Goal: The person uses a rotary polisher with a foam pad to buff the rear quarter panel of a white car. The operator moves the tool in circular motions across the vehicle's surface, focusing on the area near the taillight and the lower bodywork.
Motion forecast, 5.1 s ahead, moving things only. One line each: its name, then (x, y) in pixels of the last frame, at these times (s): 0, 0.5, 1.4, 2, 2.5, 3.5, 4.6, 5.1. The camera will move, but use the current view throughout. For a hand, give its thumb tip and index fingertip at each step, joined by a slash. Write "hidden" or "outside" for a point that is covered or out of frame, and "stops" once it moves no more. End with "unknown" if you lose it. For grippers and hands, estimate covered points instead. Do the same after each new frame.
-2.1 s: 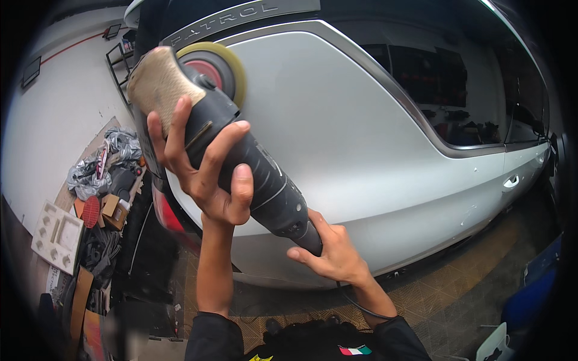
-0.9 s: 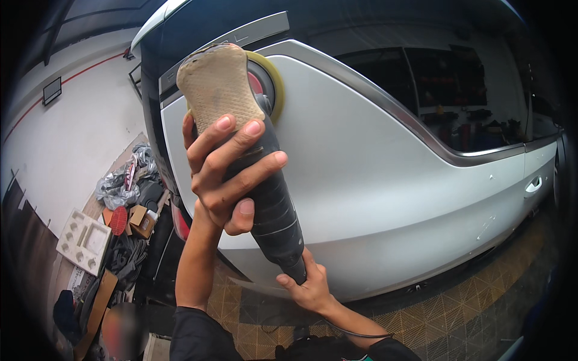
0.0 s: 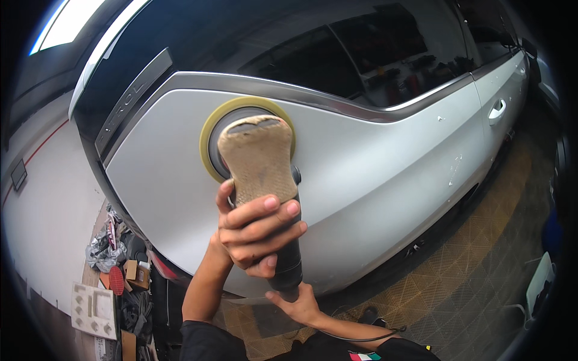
rotary polisher with yellow foam pad: (266, 190) (269, 189) (283, 194) (283, 181) (257, 196) (424, 188) (363, 207) (225, 287)
left hand: (275, 260)/(300, 226) (274, 259)/(299, 234) (291, 260)/(319, 236) (295, 249)/(319, 224) (283, 251)/(294, 211) (443, 282)/(449, 250) (380, 303)/(388, 275) (264, 329)/(265, 310)
right hand: (268, 294)/(275, 290) (245, 292)/(249, 290) (261, 295)/(265, 292) (244, 285)/(248, 282) (301, 289)/(312, 261) (436, 299)/(424, 300) (379, 314)/(366, 312) (286, 338)/(295, 318)

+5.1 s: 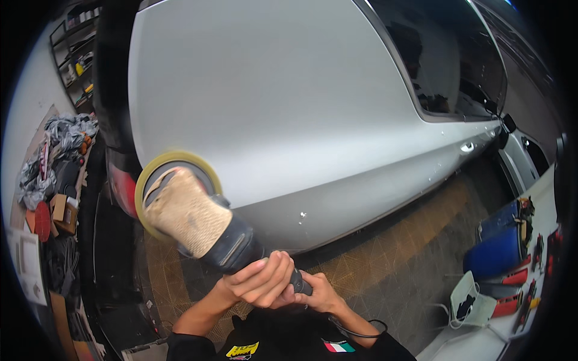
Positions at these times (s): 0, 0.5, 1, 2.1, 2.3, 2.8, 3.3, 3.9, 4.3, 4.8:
rotary polisher with yellow foam pad: (215, 236) (348, 219) (436, 179) (281, 246) (340, 211) (318, 219) (319, 224) (298, 172) (324, 226) (344, 216)
left hand: (289, 287)/(287, 263) (364, 286)/(373, 267) (422, 239)/(419, 228) (307, 312)/(312, 294) (339, 296)/(346, 280) (332, 293)/(305, 245) (324, 303)/(303, 249) (289, 296)/(268, 225) (322, 313)/(317, 279) (341, 299)/(314, 245)
right hand: (289, 299)/(288, 276) (352, 300)/(346, 296) (412, 249)/(389, 244) (315, 306)/(326, 291) (340, 291)/(336, 293) (315, 298)/(336, 282) (318, 299)/(335, 295) (296, 300)/(328, 276) (312, 312)/(333, 286) (316, 301)/(336, 276)

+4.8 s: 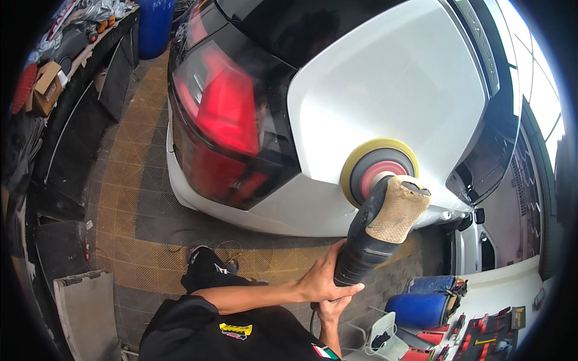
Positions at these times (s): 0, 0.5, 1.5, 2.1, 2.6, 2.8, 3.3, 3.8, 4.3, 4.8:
rotary polisher with yellow foam pad: (377, 224) (353, 243) (346, 250) (335, 244) (330, 241) (336, 223) (392, 182) (460, 135) (483, 128) (408, 177)
left hand: (361, 288)/(347, 237) (324, 304)/(331, 259) (300, 305)/(323, 274) (277, 309)/(300, 250) (270, 303)/(291, 245) (275, 291)/(297, 232) (325, 269)/(334, 178) (419, 247)/(405, 126) (458, 238)/(431, 121) (364, 295)/(366, 185)
right hand: (318, 287)/(339, 269) (297, 291)/(327, 278) (282, 292)/(311, 284) (252, 290)/(284, 280) (240, 291)/(280, 280) (246, 283)/(297, 270) (285, 280)/(344, 260) (370, 282)/(417, 259) (413, 276)/(443, 253) (321, 314)/(389, 285)

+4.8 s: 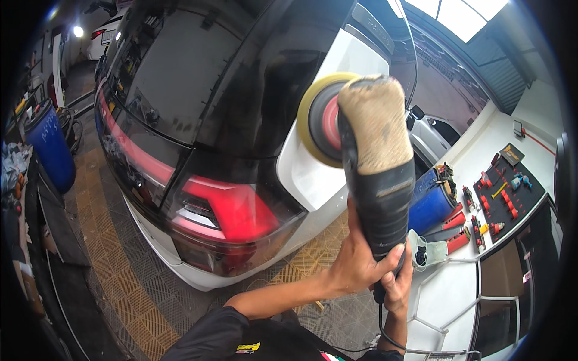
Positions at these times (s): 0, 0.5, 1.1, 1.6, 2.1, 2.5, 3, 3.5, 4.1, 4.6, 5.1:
rotary polisher with yellow foam pad: (373, 167) (342, 219) (375, 168) (342, 229) (347, 197) (347, 214) (331, 180) (361, 114) (333, 130) (308, 157) (325, 122)
left hand: (399, 248)/(354, 192) (368, 280)/(359, 250) (384, 246)/(350, 190) (363, 285)/(354, 255) (362, 271)/(349, 232) (360, 270)/(325, 229) (367, 228)/(358, 210) (385, 172)/(339, 141) (376, 177)/(355, 161) (375, 185)/(360, 171) (379, 164)/(359, 144)
right hand: (388, 275)/(403, 229) (357, 299)/(371, 258) (367, 267)/(389, 226) (349, 300)/(369, 263) (346, 283)/(371, 247) (348, 286)/(358, 252) (349, 238)/(362, 201) (361, 187)/(372, 153) (357, 185)/(365, 156) (356, 206)/(356, 165) (370, 185)/(366, 143)

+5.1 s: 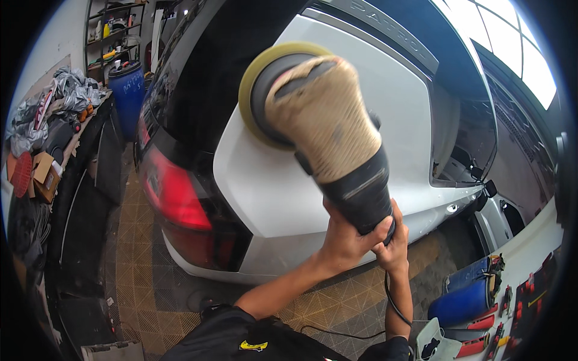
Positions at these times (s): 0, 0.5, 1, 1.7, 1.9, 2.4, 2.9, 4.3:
rotary polisher with yellow foam pad: (334, 149) (403, 120) (372, 141) (379, 141) (425, 156) (318, 122) (384, 140) (239, 161)
left hand: (387, 221)/(369, 187) (414, 201)/(365, 141) (389, 214)/(347, 155) (405, 217)/(374, 173) (426, 213)/(402, 163) (357, 205)/(325, 155) (392, 209)/(371, 160) (298, 223)/(277, 191)
right hand: (369, 245)/(390, 193) (395, 231)/(404, 191) (358, 251)/(362, 211) (376, 262)/(389, 223) (408, 248)/(407, 224) (321, 260)/(357, 211) (355, 245)/(370, 216) (264, 265)/(293, 218)

